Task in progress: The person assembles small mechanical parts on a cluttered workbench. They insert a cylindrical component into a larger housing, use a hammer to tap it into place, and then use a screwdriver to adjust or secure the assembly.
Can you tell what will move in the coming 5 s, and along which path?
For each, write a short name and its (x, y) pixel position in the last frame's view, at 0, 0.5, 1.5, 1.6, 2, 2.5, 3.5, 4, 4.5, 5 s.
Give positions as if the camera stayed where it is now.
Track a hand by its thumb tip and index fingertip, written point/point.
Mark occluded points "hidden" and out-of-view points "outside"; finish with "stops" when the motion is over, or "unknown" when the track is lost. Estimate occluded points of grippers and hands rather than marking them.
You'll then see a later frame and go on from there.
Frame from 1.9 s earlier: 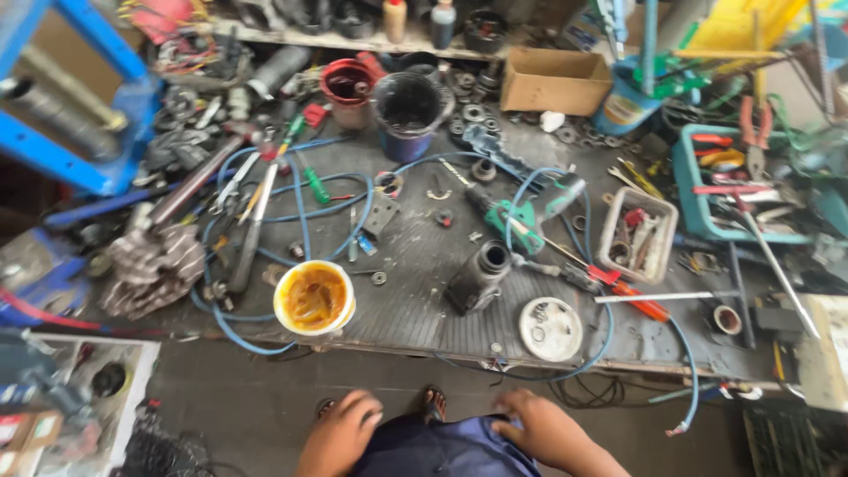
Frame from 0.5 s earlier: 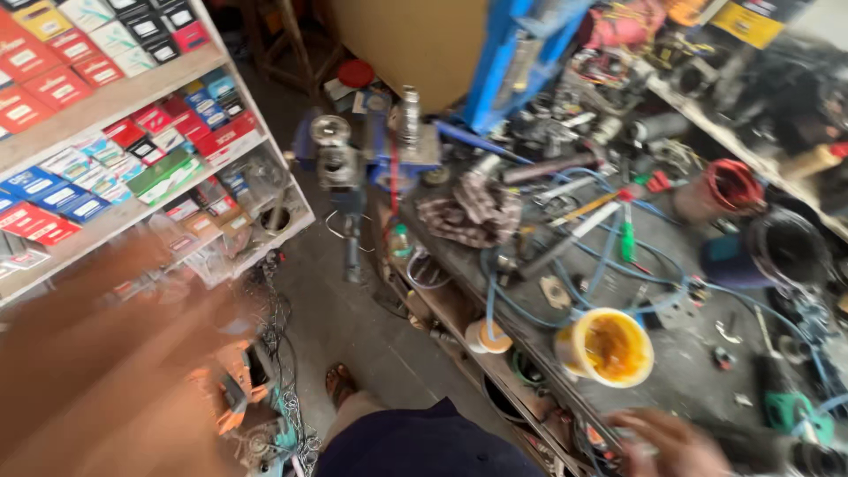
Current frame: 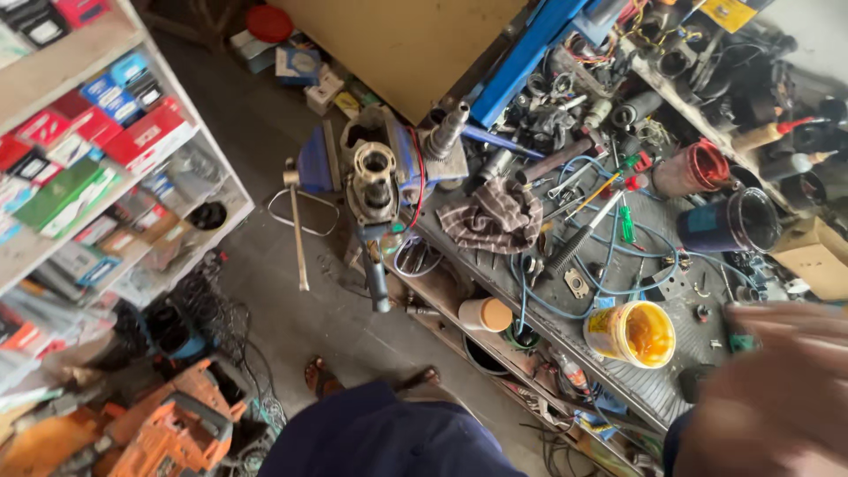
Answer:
brown striped rag: (493, 219) (493, 219) (515, 213) (515, 217) (534, 170) (578, 176) stops
silver cylindrical piston: hidden hidden hidden hidden (575, 205) (519, 230) (511, 241) (423, 258) (318, 231) hidden
gear shaft with ball bearing: hidden (543, 260) (543, 260) (543, 265) (540, 293) (542, 306) (526, 300) (491, 272) (416, 200) (415, 201)
right hand: (702, 374)/(744, 345) (510, 325)/(525, 303) (536, 269)/(547, 257) (536, 273)/(542, 261) (538, 301)/(540, 287) (560, 310)/(543, 296) (543, 299)/(522, 293) (500, 280)/(487, 264) (418, 216)/(426, 206) (410, 218)/(428, 212)

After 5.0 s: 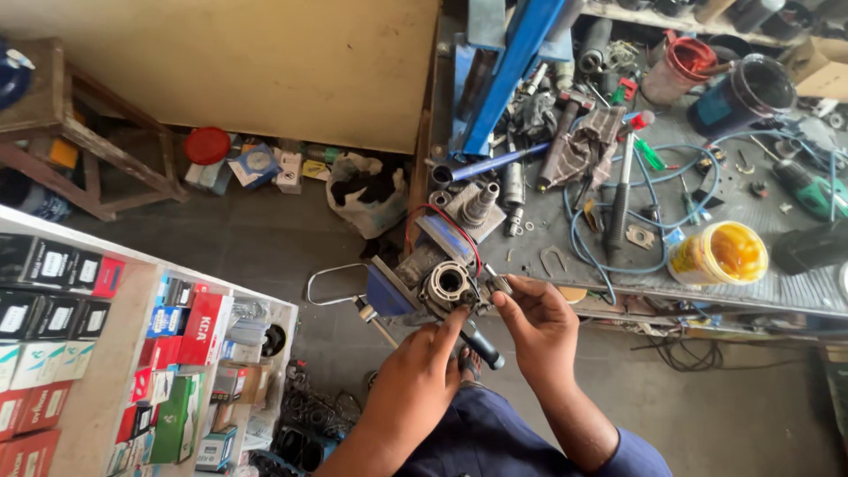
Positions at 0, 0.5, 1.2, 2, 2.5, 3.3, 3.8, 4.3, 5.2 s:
silver cylindrical piston: hidden hidden (431, 357) (456, 353) (439, 350) (418, 340) (415, 282) (462, 280) (459, 354)
gear shaft with ball bearing: (494, 285) (482, 297) (480, 307) (490, 301) (475, 302) (472, 303) (475, 296) (482, 298) (482, 301)
left hand: (458, 364)/(462, 306) (459, 365)/(465, 309) (440, 370)/(440, 304) (468, 372)/(461, 290) (454, 368)/(449, 298) (435, 353)/(422, 298) (428, 301)/(417, 243) (461, 300)/(476, 242) (462, 361)/(461, 303)
right hand: (497, 300)/(508, 284) (477, 312)/(493, 297) (486, 312)/(491, 311) (495, 311)/(503, 303) (478, 311)/(484, 302) (473, 315)/(480, 301) (476, 315)/(489, 297) (475, 318)/(491, 300) (482, 326)/(491, 305)

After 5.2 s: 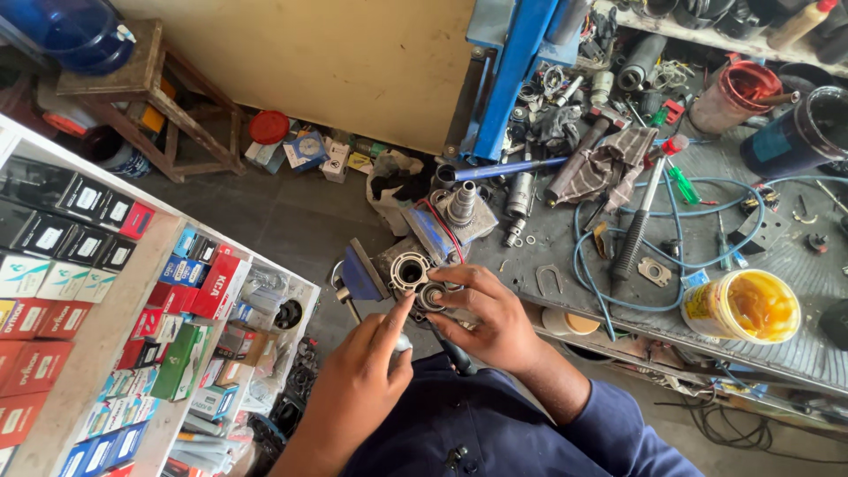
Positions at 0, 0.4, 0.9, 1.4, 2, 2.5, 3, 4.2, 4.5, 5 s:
silver cylindrical piston: (400, 343) (408, 345) (406, 340) (401, 341) (408, 348) (405, 347) (395, 353) (316, 315) (312, 309) (319, 306)
left hand: (405, 352)/(407, 291) (417, 356)/(410, 296) (413, 352)/(415, 291) (410, 354)/(403, 292) (425, 359)/(400, 294) (421, 365)/(398, 294) (405, 378)/(404, 293) (329, 337)/(322, 253) (325, 331)/(317, 248) (333, 328)/(324, 247)

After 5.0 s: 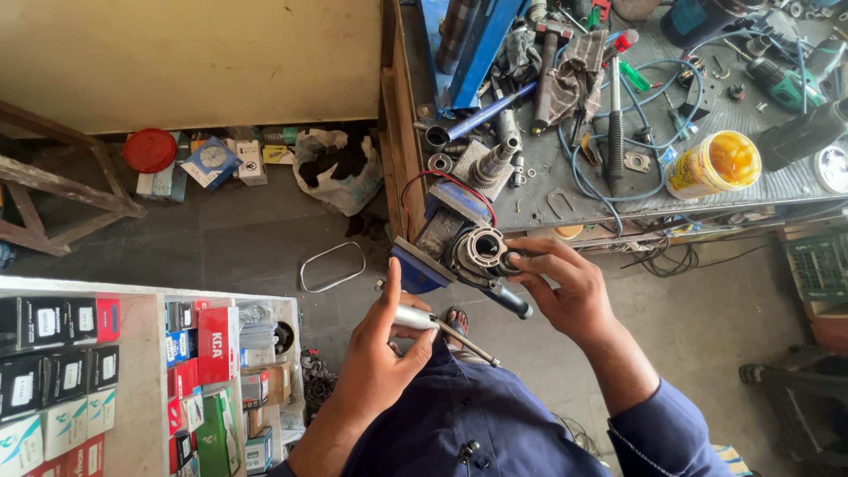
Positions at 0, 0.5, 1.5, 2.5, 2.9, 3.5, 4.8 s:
silver cylindrical piston: (413, 318) (418, 314) (510, 306) (452, 329) (456, 324) (463, 316) hidden
left hand: (433, 333)/(391, 259) (438, 327)/(398, 253) (505, 308)/(506, 276) (473, 328)/(436, 304) (487, 331)/(470, 314) (484, 308)/(459, 294) (505, 255)/(510, 241)
right hand: (518, 274)/(517, 260) (515, 269)/(517, 263) (523, 266)/(520, 260) (522, 258)/(527, 264) (518, 260)/(520, 268) (505, 270)/(503, 273) (507, 293)/(511, 283)

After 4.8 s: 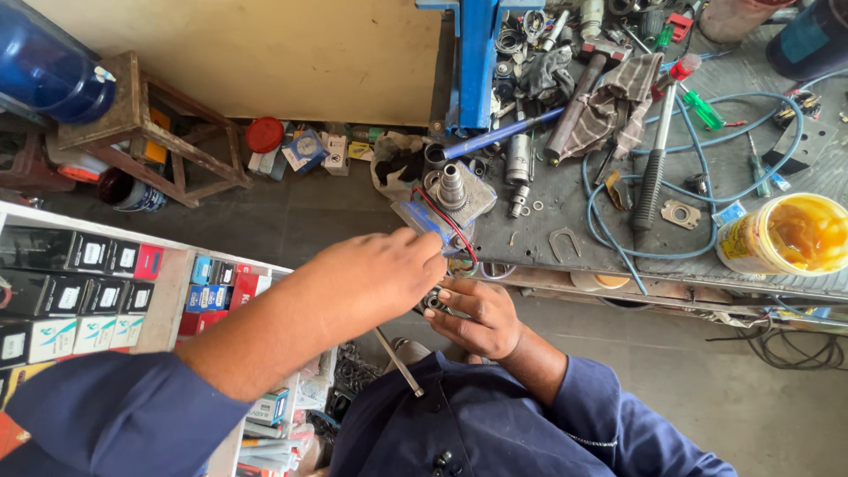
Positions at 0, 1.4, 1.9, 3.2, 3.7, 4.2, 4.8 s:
silver cylindrical piston: hidden hidden (406, 280) (397, 263) (397, 261) (398, 265) (404, 269)
left hand: (407, 283)/(413, 270) (399, 286)/(416, 275) (387, 279)/(411, 261) (401, 275)/(396, 239) (409, 269)/(402, 244) (410, 274)/(402, 250) (405, 281)/(404, 251)
right hand: (433, 324)/(432, 315) (426, 311)/(425, 309) (426, 317)/(421, 309) (425, 316)/(426, 312) (425, 316)/(427, 313) (428, 317)/(422, 309) (426, 315)/(418, 303)

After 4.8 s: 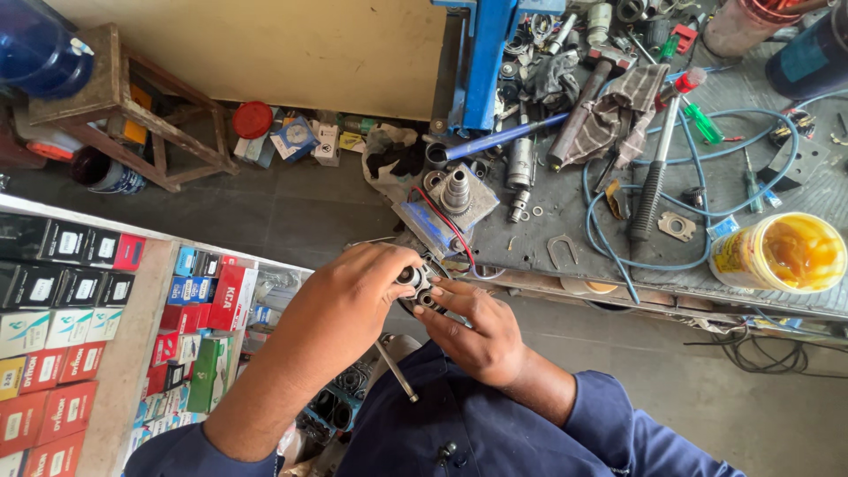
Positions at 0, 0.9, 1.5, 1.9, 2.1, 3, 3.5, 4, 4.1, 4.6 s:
left hand: (410, 289)/(410, 259) (410, 336)/(432, 294) (415, 336)/(433, 298) (413, 335)/(426, 300) (417, 341)/(427, 300) (405, 321)/(392, 300) (424, 301)/(349, 248) (424, 302)/(365, 244) (424, 303)/(366, 246) (423, 301)/(354, 247)
right hand: (427, 322)/(420, 311) (420, 310)/(439, 280) (423, 306)/(443, 286) (418, 300)/(446, 292) (417, 301)/(445, 292) (415, 310)/(442, 290) (423, 312)/(442, 289) (420, 313)/(442, 301) (418, 314)/(442, 302) (424, 313)/(441, 284)

